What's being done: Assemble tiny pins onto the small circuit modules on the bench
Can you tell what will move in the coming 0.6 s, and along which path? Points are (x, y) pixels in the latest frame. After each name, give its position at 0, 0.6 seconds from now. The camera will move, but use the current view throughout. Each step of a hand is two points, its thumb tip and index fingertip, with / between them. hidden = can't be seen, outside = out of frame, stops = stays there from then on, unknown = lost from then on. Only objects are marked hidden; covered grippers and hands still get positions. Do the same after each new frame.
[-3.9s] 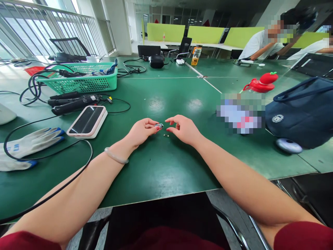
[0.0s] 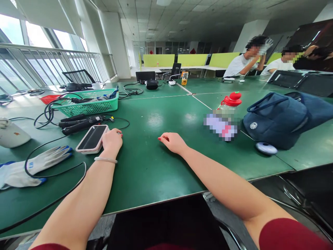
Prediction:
left hand: (121, 134)/(121, 134) (152, 139)/(155, 135)
right hand: (158, 138)/(163, 144) (157, 147)/(157, 144)

